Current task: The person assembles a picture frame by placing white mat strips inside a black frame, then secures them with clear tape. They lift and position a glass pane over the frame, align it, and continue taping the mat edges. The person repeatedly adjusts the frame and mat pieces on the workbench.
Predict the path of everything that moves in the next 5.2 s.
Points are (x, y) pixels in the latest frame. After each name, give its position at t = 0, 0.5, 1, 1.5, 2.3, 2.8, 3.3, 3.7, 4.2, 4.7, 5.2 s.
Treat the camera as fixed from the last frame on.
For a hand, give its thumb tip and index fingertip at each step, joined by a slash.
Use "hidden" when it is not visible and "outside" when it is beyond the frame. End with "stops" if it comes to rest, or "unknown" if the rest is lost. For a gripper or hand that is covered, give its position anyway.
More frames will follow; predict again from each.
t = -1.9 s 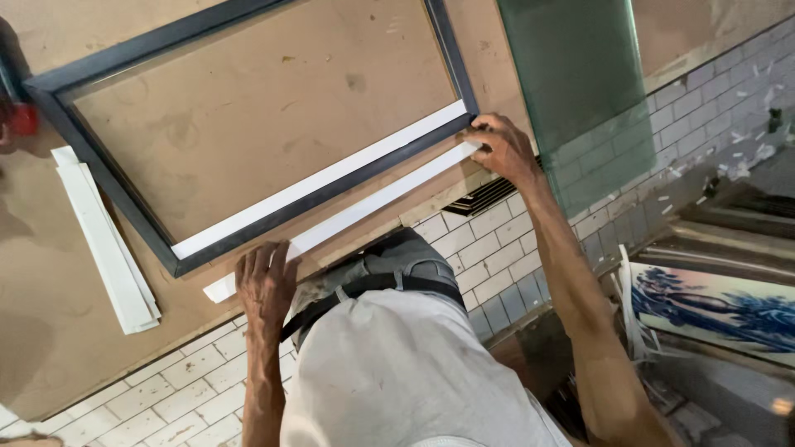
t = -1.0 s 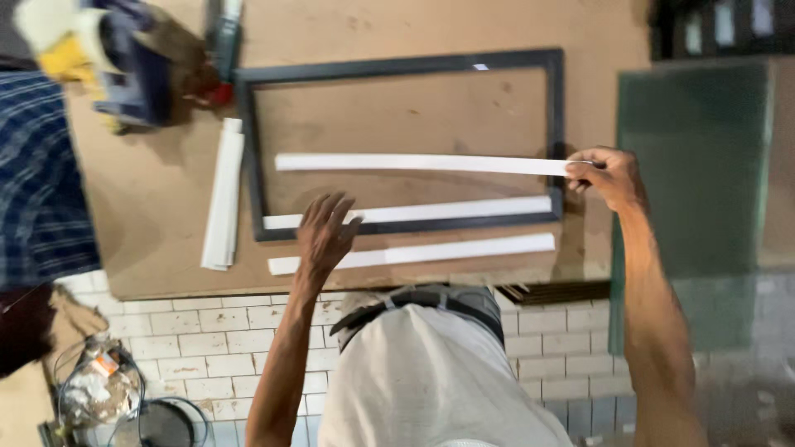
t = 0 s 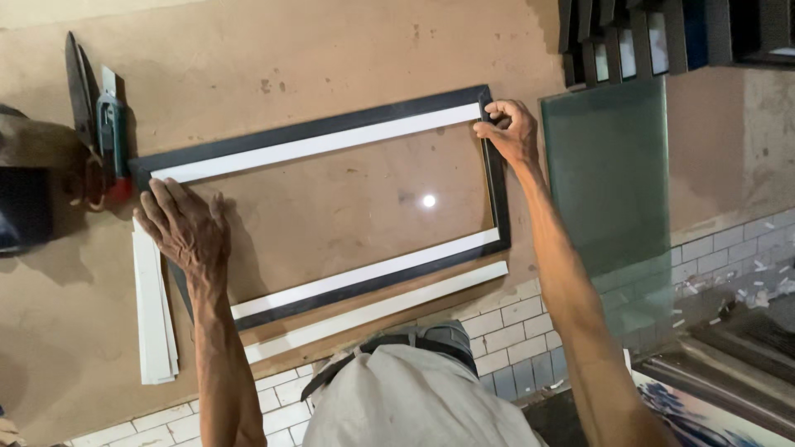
long white mat strip: (320, 144) (297, 177) stops
short white mat strip: hidden hidden hidden hidden (153, 288) (301, 272) (373, 298) (403, 277) (422, 247) (432, 226) (441, 206)
short white mat strip: hidden hidden hidden hidden (161, 278) (309, 262) (377, 290) (402, 272) (419, 242) (383, 236) (348, 230)
left hand: (221, 192)/(163, 177) (215, 214)/(172, 197) (287, 316)/(266, 300) (264, 313)/(241, 304) (167, 335)/(166, 337) (317, 317)/(318, 318) (368, 286)/(370, 273) (397, 266)/(388, 261) (428, 229)/(428, 222) (448, 215)/(442, 213) (338, 226)/(339, 231)
right hand: (468, 120)/(483, 101) (479, 125)/(487, 112) (472, 252)/(476, 236) (473, 250)/(480, 234) (306, 308)/(300, 288) (302, 286)/(302, 278) (383, 302)/(372, 297) (405, 285)/(394, 292) (426, 270)/(416, 278) (459, 273)/(442, 273) (440, 240)/(438, 240)

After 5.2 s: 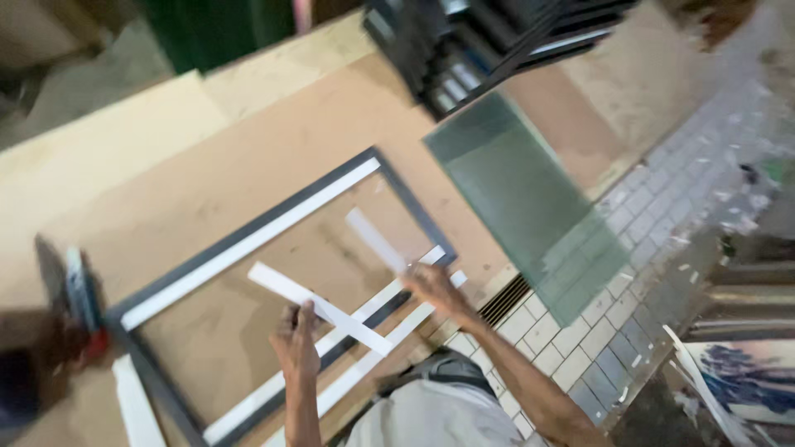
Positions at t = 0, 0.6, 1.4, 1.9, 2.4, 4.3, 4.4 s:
short white mat strip: (385, 248) (389, 202) (396, 211) stops
short white mat strip: (319, 308) (277, 325) (191, 360) (177, 362) (164, 370) (167, 382) (167, 382)
blue tape dispenser: (15, 387) (15, 387) (15, 387) (15, 387) hidden outside outside
left hand: (308, 307)/(313, 313) (264, 323)/(267, 319) (185, 349)/(151, 340) (165, 354)/(152, 337) (201, 374)/(186, 368) unknown
right hand: (401, 278)/(402, 281) (396, 228)/(399, 208) (401, 265)/(400, 243) (417, 286)/(416, 268) (465, 330)/(464, 315) (471, 337)/(468, 323) (469, 339)/(466, 324)

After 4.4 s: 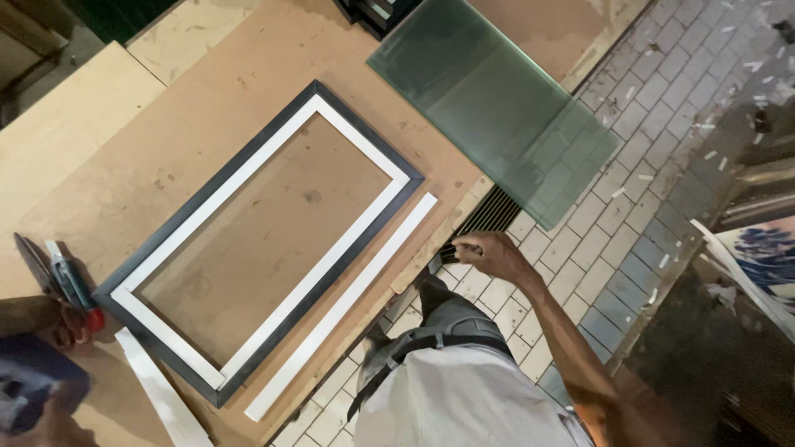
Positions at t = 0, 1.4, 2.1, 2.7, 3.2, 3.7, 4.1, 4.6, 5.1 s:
blue tape dispenser: (35, 382) (401, 110) (395, 103) stops
left hand: (67, 368)/outside (433, 162)/(420, 149) (424, 160)/(406, 132) (441, 155)/(438, 118) (446, 155)/(449, 134) (432, 161)/(438, 131) (424, 185)/(423, 177) (400, 193)/(403, 194) (388, 203)/(395, 187)
right hand: (459, 254)/(455, 242) (447, 156)/(434, 134) (448, 147)/(430, 137) (440, 137)/(433, 132) (455, 157)/(453, 152) (450, 150)/(457, 140) (445, 201)/(435, 189) (424, 211)/(422, 191) (433, 209)/(430, 206)

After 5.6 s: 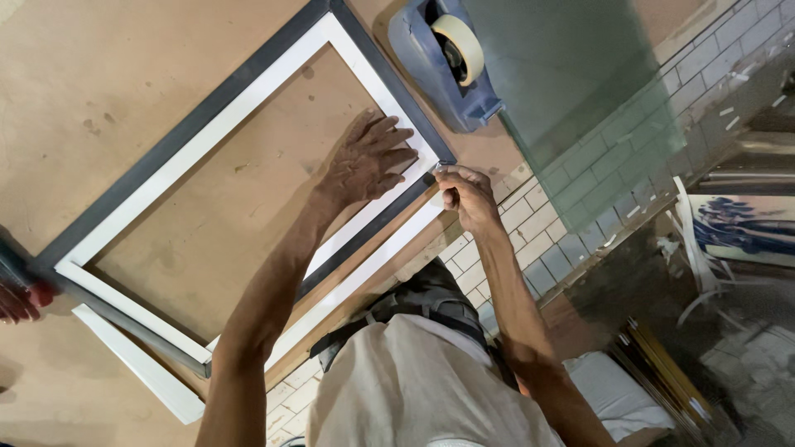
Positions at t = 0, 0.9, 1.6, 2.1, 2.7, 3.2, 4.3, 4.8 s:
left hand: (402, 182)/(414, 156) (407, 182)/(423, 151) (408, 181)/(426, 165) (418, 169)/(424, 163) (427, 164)/(424, 154) (456, 168)/(427, 133) (460, 130)/(491, 99) (414, 140)/(406, 125)
right hand: (443, 179)/(438, 174) (442, 180)/(436, 176) (443, 182)/(435, 176) (498, 216)/(490, 201) (505, 185)/(499, 173) (491, 94)/(487, 90) (498, 130)/(502, 113) (433, 149)/(423, 130)

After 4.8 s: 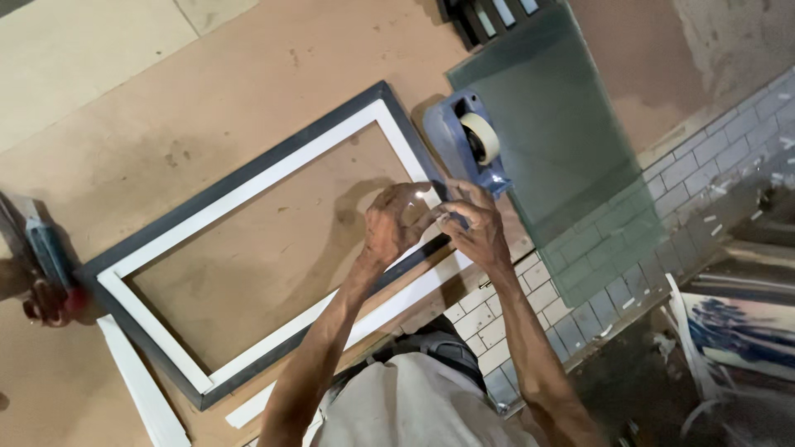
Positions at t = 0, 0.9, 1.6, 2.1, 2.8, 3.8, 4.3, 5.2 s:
left hand: (434, 212)/(430, 199) (352, 118)/(349, 110) (378, 101)/(340, 37) (358, 94)/(355, 90) (354, 99)/(361, 98) (366, 109)/(357, 93) (368, 128)/(369, 111) (365, 125)/(360, 87)
right hand: (448, 221)/(442, 205) (398, 163)/(389, 127) (387, 163)/(380, 122) (388, 162)/(379, 118) (389, 164)/(379, 118) (391, 160)/(382, 122) (390, 163)/(382, 123) (382, 148)/(376, 114)

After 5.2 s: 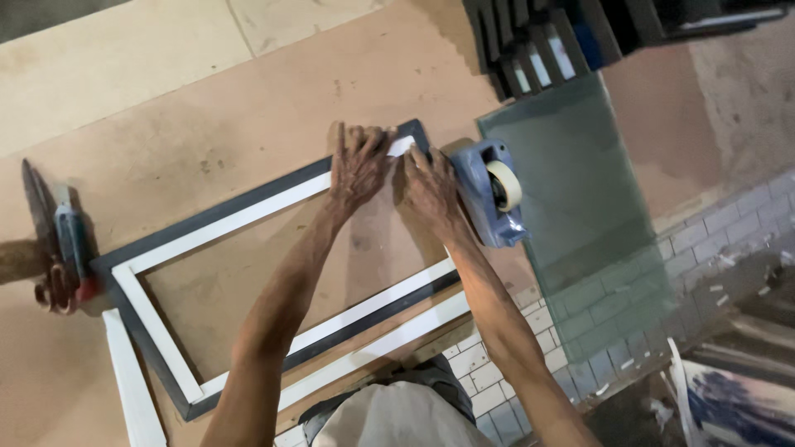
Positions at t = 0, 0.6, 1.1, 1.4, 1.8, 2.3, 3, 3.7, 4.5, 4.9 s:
left hand: (394, 159)/(394, 123) (399, 246)/(395, 221) (439, 289)/(445, 272) (448, 304)/(450, 288) (430, 314)/(432, 296) (384, 305)/(379, 290) (193, 369)/(183, 360) (116, 316)/(105, 315) (136, 252)/(113, 238) (146, 241)/(152, 243)
right hand: (406, 182)/(405, 149) (535, 232)/(535, 221) (508, 219)/(503, 216) (514, 230)/(510, 224) (507, 237)/(512, 230) (424, 290)/(421, 265) (240, 373)/(218, 349) (212, 332)/(193, 301) (210, 329)/(183, 299) (211, 330)/(182, 299)

